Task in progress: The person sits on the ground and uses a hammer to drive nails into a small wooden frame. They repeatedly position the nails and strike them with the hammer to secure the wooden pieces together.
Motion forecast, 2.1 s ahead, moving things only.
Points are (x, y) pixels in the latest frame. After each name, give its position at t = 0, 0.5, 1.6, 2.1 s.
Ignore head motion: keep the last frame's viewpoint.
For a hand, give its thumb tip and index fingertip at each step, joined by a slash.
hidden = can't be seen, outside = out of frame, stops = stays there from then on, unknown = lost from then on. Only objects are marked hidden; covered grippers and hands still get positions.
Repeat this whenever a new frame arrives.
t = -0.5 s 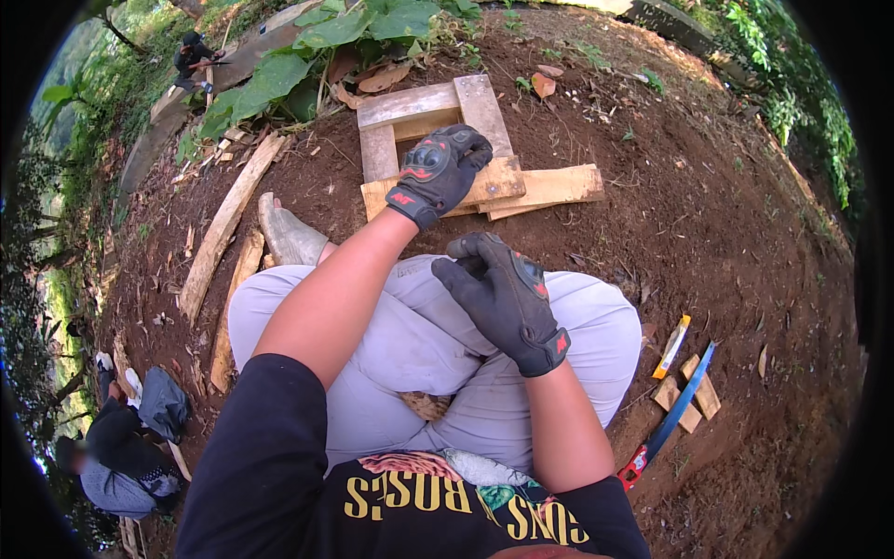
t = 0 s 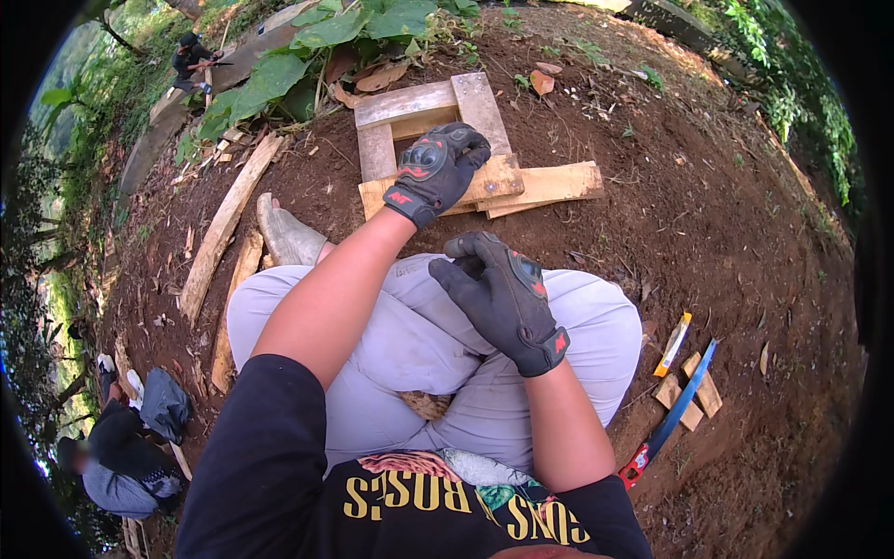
claw hammer with green handle: hidden hidden (714, 272) (536, 160)
left hand: (481, 154)/(478, 148) (473, 152)/(474, 145) (491, 161)/(484, 157) (496, 169)/(489, 163)
right hand: (437, 272)/(457, 254) (578, 256)/(599, 230) (695, 313)/(705, 300) (559, 195)/(561, 175)

